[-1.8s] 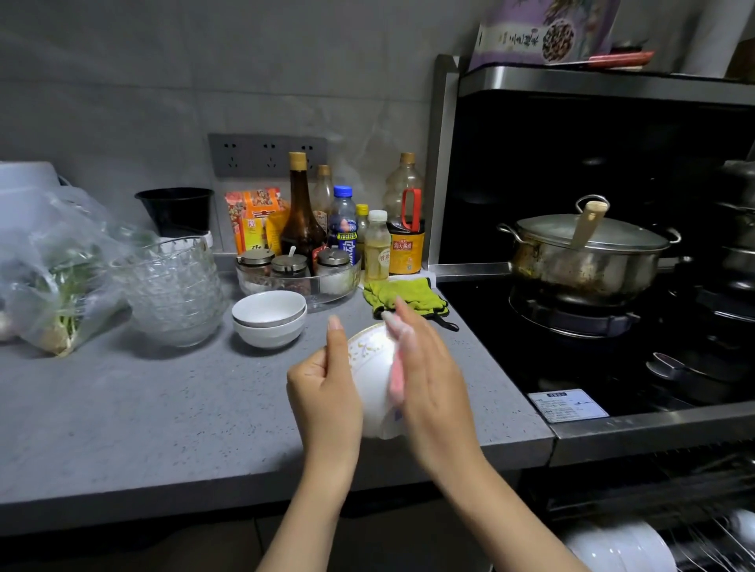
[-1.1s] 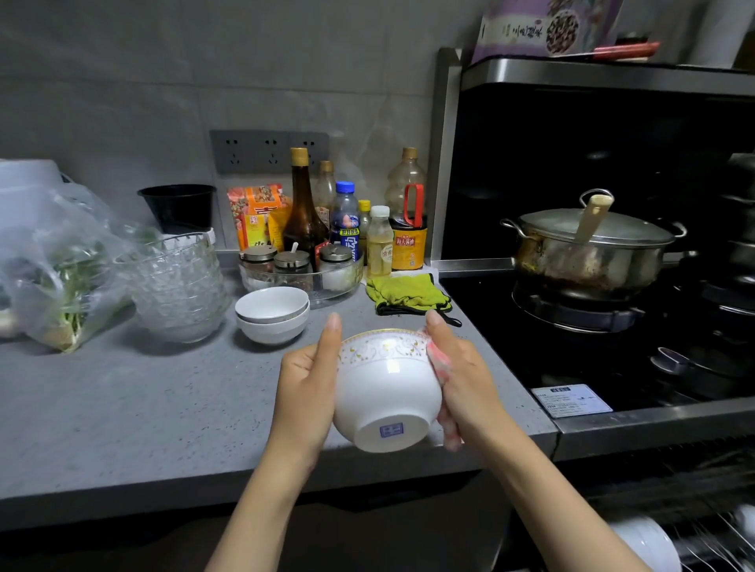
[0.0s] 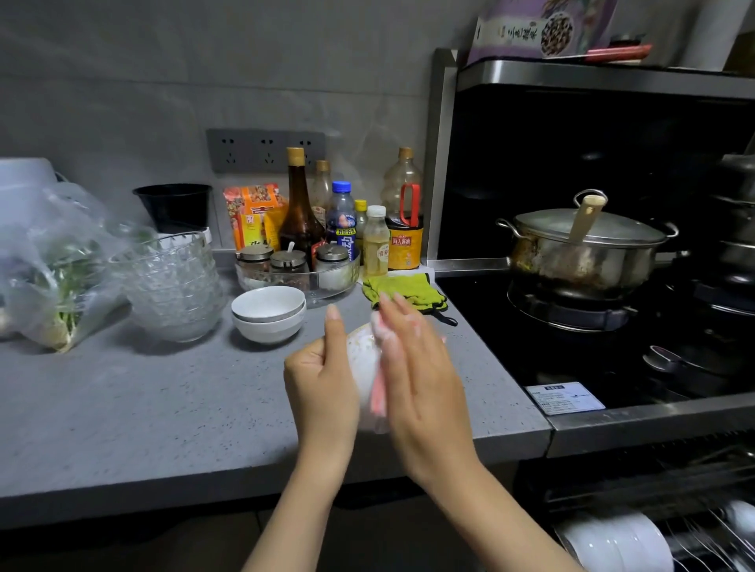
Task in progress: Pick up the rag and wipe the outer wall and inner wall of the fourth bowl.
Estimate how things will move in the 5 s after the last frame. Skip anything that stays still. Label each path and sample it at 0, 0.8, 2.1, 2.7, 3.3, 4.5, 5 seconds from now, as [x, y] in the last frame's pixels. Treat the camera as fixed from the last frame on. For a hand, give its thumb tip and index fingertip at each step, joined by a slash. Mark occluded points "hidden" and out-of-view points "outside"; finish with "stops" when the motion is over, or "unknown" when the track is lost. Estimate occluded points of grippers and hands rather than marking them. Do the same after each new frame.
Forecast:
white bowl with gold-patterned rim: [366, 375] [399, 374] [382, 367] [400, 363] [375, 383] [380, 369] [378, 378]
pink and white striped rag: [380, 383] [450, 361] [380, 401] [382, 435] [367, 420] [362, 407] [359, 416]
left hand: [334, 302]/[357, 362] [384, 322]/[378, 339] [348, 353]/[363, 331] [365, 358]/[375, 349] [346, 353]/[358, 340] [360, 365]/[360, 341] [351, 372]/[354, 350]
right hand: [383, 339]/[357, 300] [460, 306]/[432, 374] [393, 455]/[373, 392] [377, 397]/[367, 390] [369, 417]/[365, 407] [373, 397]/[362, 397] [368, 414]/[360, 402]

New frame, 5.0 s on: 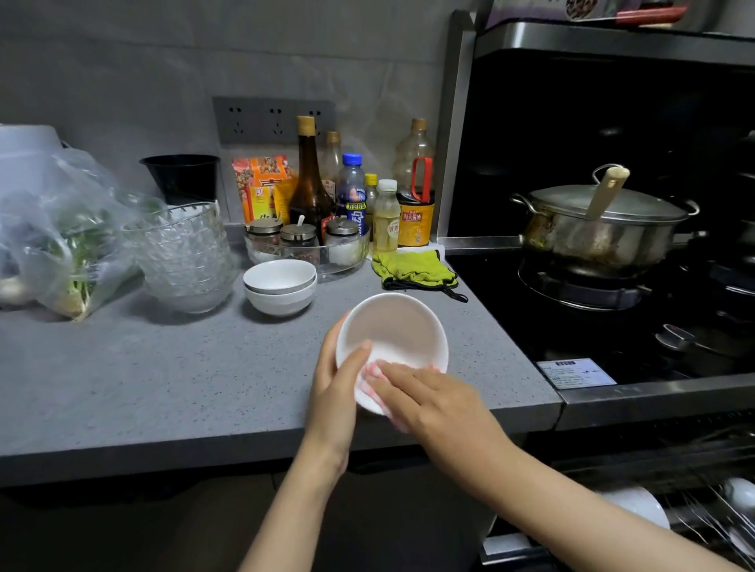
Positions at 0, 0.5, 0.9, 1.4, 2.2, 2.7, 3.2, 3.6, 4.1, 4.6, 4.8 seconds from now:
white bowl with gold-patterned rim: [393, 348] [396, 350] [386, 363] [392, 355] [387, 383] [394, 358] [392, 350] [381, 340] [379, 319] [375, 325] [368, 341]
pink and white striped rag: [374, 384] [377, 388] [383, 395] [375, 394] [400, 375] [383, 391] [363, 385] [432, 354] [444, 342] [416, 266] [377, 316]
left hand: [366, 341]/[369, 320] [376, 342]/[368, 313] [361, 341]/[370, 319] [368, 345]/[373, 314] [372, 335]/[394, 339] [362, 330]/[382, 327] [355, 326]/[375, 327] [324, 306]/[379, 315] [346, 300]/[376, 298] [330, 298]/[360, 292] [346, 299]/[381, 303]
right hand: [384, 382]/[374, 371] [384, 381]/[377, 377] [388, 389]/[388, 377] [383, 388]/[378, 389] [430, 377]/[397, 361] [399, 417]/[394, 379] [386, 391]/[371, 378] [368, 357]/[370, 357] [396, 305]/[385, 306] [427, 277]/[400, 263] [376, 312]/[364, 272]

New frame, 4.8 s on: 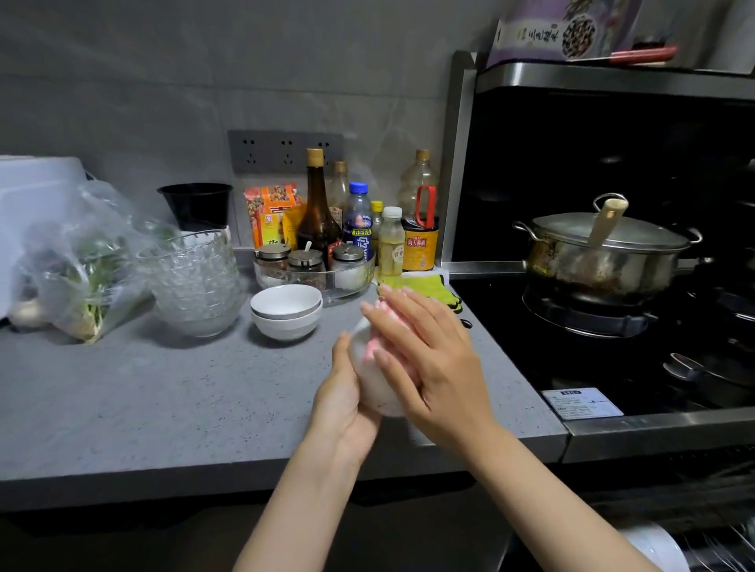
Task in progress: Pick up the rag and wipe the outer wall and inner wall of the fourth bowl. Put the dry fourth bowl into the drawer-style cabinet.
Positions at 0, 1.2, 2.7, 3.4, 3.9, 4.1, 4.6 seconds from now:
white bowl with gold-patterned rim: [370, 368] [374, 330] [509, 418] outside [702, 568] [674, 564] outside
pink and white striped rag: [380, 344] [374, 345] [466, 380] [466, 380] hidden hidden hidden
left hand: [350, 327]/[384, 330] [340, 316]/[374, 323] [523, 366]/[531, 392] [698, 540]/[681, 518] outside/[662, 528] outside/[647, 552] outside/[651, 558]
right hand: [378, 342]/[367, 302] [369, 365]/[359, 319] [584, 397]/[546, 360] outside [733, 519]/[731, 531] [700, 514]/[706, 532] [677, 535]/[667, 533]

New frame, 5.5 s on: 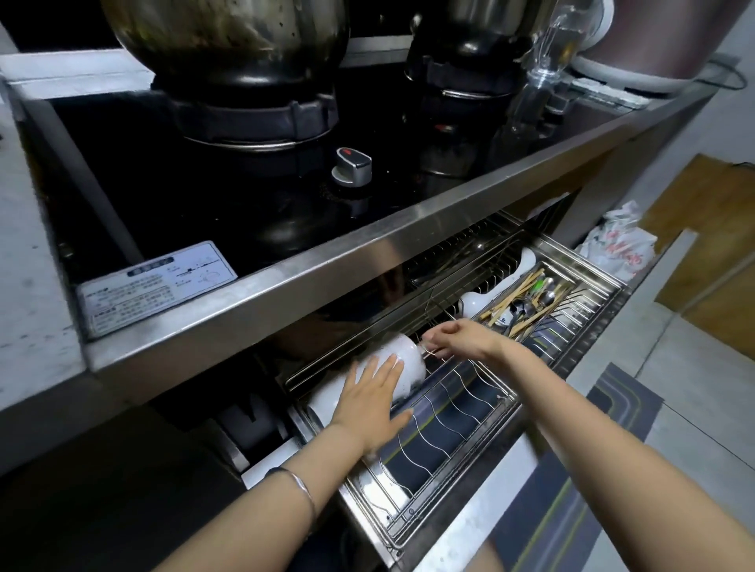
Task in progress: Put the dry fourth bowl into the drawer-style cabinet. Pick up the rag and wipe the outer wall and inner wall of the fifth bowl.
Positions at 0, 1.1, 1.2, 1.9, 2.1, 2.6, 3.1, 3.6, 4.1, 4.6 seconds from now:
left hand: [411, 404]/[400, 355] outside outside unknown
right hand: [429, 336]/[423, 338] outside outside unknown

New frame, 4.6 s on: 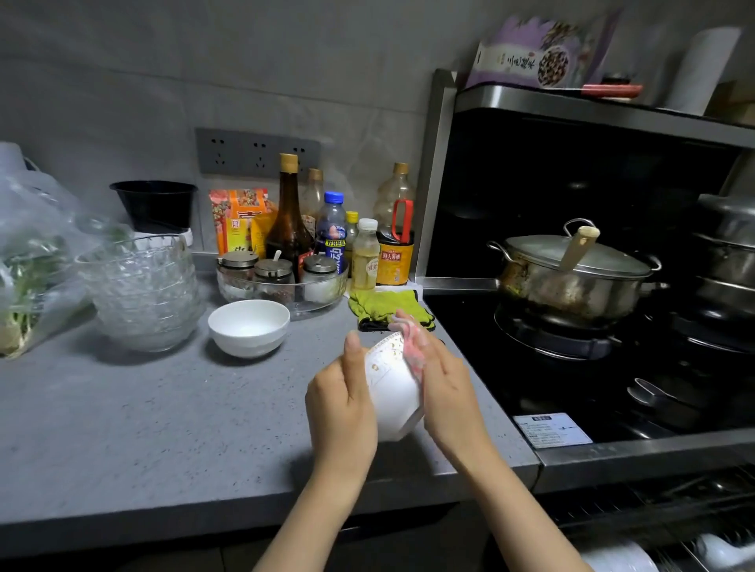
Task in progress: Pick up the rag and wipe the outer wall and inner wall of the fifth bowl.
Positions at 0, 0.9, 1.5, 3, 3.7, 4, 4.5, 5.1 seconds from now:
pink and white striped rag: [410, 344] [405, 391] [368, 400] [387, 417] [381, 422] [419, 423] [392, 423] [391, 405]
white bowl with gold-patterned rim: [392, 387] [384, 435] [357, 419] [360, 444] [361, 449] [367, 459] [365, 471] [352, 434]
left hand: [357, 338]/[376, 376] [371, 353]/[352, 410] [331, 358]/[364, 420] [307, 348]/[333, 432] [337, 355]/[342, 442] [346, 386]/[332, 426] [364, 378]/[333, 445] [305, 352]/[315, 429]
right hand: [410, 333]/[391, 310] [384, 356]/[418, 408] [365, 384]/[349, 340] [391, 396]/[364, 343] [378, 388]/[347, 354] [395, 385]/[390, 431] [389, 384]/[389, 442] [401, 378]/[372, 332]

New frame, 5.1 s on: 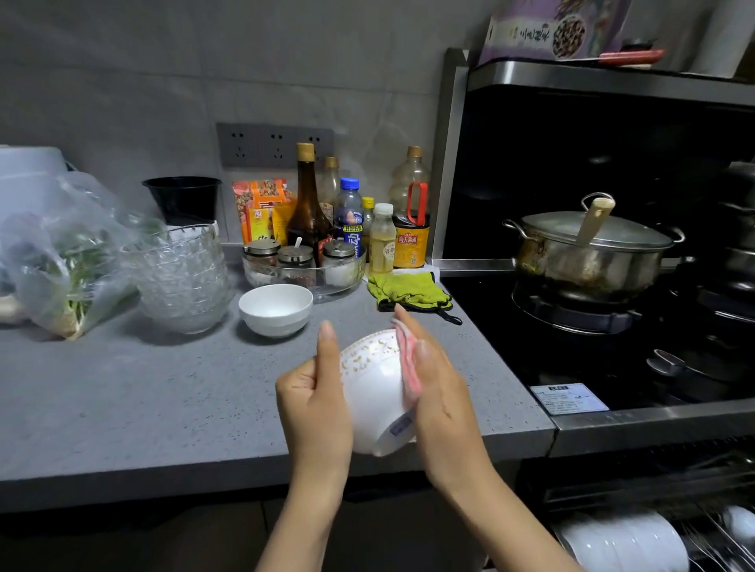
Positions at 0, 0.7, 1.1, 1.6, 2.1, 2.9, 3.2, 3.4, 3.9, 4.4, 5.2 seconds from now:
pink and white striped rag: [409, 366] [442, 380] [421, 375] [383, 390] [399, 390] [429, 385] [443, 386] [401, 412] [398, 392] [449, 395] [453, 391]
white bowl with gold-patterned rim: [375, 393] [388, 408] [399, 418] [372, 390] [387, 404] [411, 422] [407, 424] [384, 412] [373, 400] [389, 404] [404, 390]
left hand: [331, 320]/[341, 391] [373, 343]/[373, 376] [402, 327]/[389, 398] [360, 324]/[374, 398] [370, 326]/[381, 399] [400, 329]/[418, 388] [383, 322]/[368, 398] [355, 335]/[368, 402] [350, 339]/[375, 402] [327, 331]/[338, 394] [399, 363]/[415, 366]
right hand: [418, 339]/[391, 302] [426, 333]/[412, 403] [410, 337]/[430, 400] [385, 367]/[375, 317] [405, 355]/[384, 318] [412, 348]/[431, 406] [444, 350]/[427, 403] [410, 379]/[392, 333] [392, 386]/[378, 339] [441, 353]/[404, 380] [453, 348]/[447, 402]

